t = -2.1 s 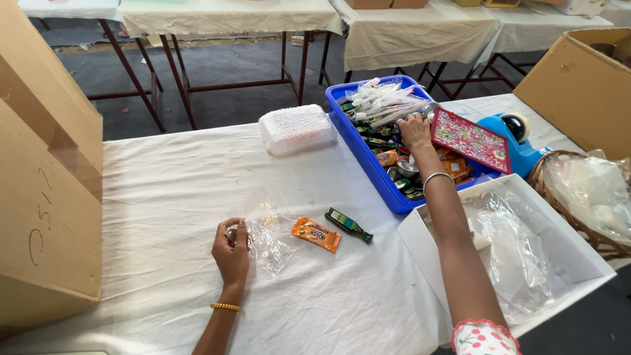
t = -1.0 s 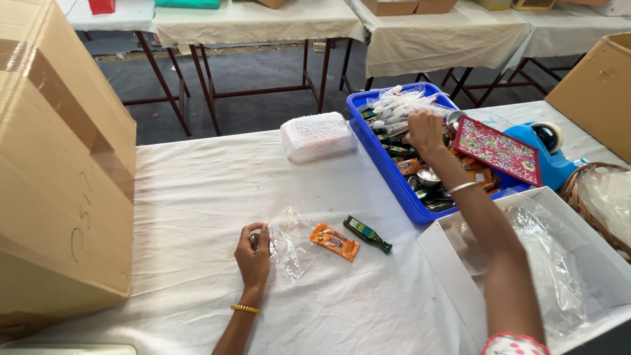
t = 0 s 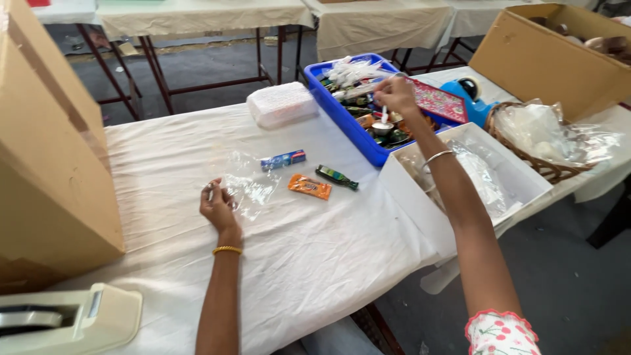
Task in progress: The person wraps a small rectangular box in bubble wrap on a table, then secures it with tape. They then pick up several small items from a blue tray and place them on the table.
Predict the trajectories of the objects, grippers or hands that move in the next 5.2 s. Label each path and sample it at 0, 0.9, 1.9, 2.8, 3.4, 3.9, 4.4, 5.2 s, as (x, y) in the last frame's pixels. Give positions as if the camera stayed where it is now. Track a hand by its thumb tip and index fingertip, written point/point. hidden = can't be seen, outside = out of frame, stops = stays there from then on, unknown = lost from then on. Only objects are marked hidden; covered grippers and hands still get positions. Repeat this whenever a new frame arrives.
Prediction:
small dark green bottle: (336, 177) (336, 177) (336, 177) (264, 183) (244, 184) (224, 184) (238, 186) (280, 197)
beige wiping cloth: (436, 185) (436, 185) (334, 177) (275, 159) (273, 158) (258, 174) (263, 198) (285, 185)
small clear plastic bag: (248, 184) (261, 191) (210, 193) stops
left hand: (214, 182)/(219, 180) (238, 182)/(238, 179) (235, 189)/(193, 172) (276, 198)/(254, 170) (267, 186)/(262, 167) (238, 184)/(230, 176) (249, 193)/(242, 179) (283, 195)/(265, 177)
right hand: (374, 96)/(374, 92) (434, 179)/(422, 166) (335, 173)/(328, 153) (270, 165)/(269, 160) (269, 162)/(270, 150) (251, 188)/(252, 167) (254, 194)/(251, 198) (286, 175)/(277, 183)

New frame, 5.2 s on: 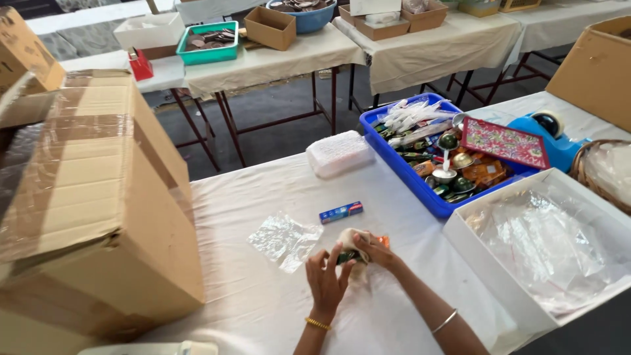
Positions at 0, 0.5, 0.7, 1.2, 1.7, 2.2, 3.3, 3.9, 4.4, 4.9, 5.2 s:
small dark green bottle: (348, 256) (353, 286) (350, 273) (337, 237) (339, 260) (368, 262) (382, 291) (386, 299) (388, 286) (385, 279) (390, 243)
beige wiping cloth: (354, 247) (349, 268) (346, 260) (351, 233) (334, 270) hidden (386, 238) (383, 232) (372, 237) (354, 248) (390, 217)
left hand: (354, 261)/(338, 244) (355, 281)/(342, 268) (355, 277)/(340, 259) (346, 248)/(326, 231) (340, 260)/(334, 245) (367, 273)/(352, 249) (368, 275)/(372, 274) (363, 276)/(373, 290) (359, 271)/(364, 287) (357, 268)/(354, 275) (332, 261)/(324, 251)
right hand: (355, 236)/(345, 240) (360, 248)/(343, 255) (358, 245)/(343, 249) (350, 235)/(344, 226) (339, 278)/(340, 239) (373, 231)/(363, 233) (396, 226)/(382, 227) (388, 226)/(373, 230) (372, 232)/(364, 234) (357, 245)/(350, 243) (386, 217)/(385, 228)

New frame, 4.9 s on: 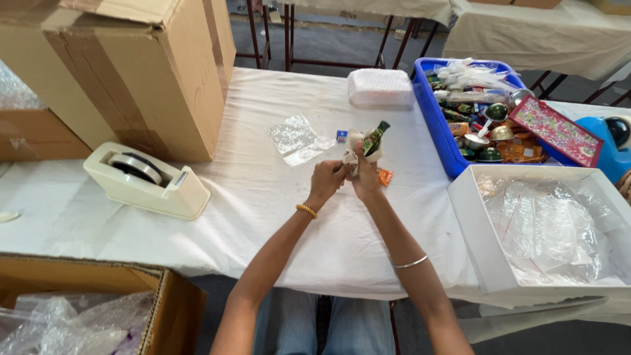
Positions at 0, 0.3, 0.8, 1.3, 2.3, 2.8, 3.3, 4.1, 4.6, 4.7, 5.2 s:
small dark green bottle: (375, 139) (392, 133) (391, 143) (390, 155) stops
blue and red toothpaste box: (344, 136) (344, 136) (350, 144) (380, 135) (388, 160) (369, 131) (355, 151) (358, 157) (371, 139) (370, 136) (430, 125)
beige wiping cloth: (359, 148) (402, 140) (391, 148) (388, 137) (403, 141) (375, 139) (384, 142) (379, 149) (383, 146) (363, 153) (437, 140)
left hand: (355, 167)/(350, 175) (335, 157)/(331, 146) (335, 152)/(329, 141) (365, 158)/(364, 145) (371, 174)/(375, 161) (367, 170)/(340, 121) (345, 151)/(344, 139) (356, 158)/(346, 161) (357, 157)/(354, 142) (354, 158)/(352, 139) (366, 180)/(381, 159)
right hand: (363, 144)/(357, 145) (399, 137)/(394, 152) (407, 138)/(398, 135) (373, 136)/(371, 136) (408, 136)/(401, 138) (365, 144)/(361, 141) (368, 143)/(367, 155) (358, 157)/(368, 142) (401, 142)/(379, 138) (373, 146)/(358, 143) (418, 138)/(423, 132)

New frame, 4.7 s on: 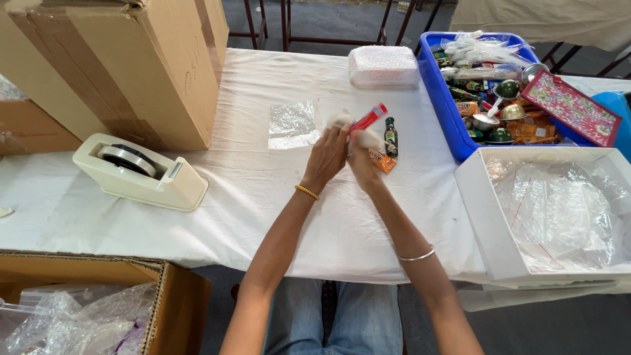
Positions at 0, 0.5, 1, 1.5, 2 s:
orange sachet: (382, 161) (382, 161) (362, 158) (329, 164) (322, 154)
blue and red toothpaste box: (367, 119) (432, 106) (399, 138) stops
beige wiping cloth: (361, 136) (439, 121) (393, 124) (353, 143) (357, 141)
left hand: (351, 142)/(349, 122) (364, 165)/(380, 142) (359, 154)/(356, 147) (341, 141)/(340, 137) (331, 136)/(328, 132)
right hand: (371, 129)/(355, 126) (419, 120)/(424, 113) (373, 138)/(384, 122) (340, 155)/(351, 144) (342, 153)/(350, 142)

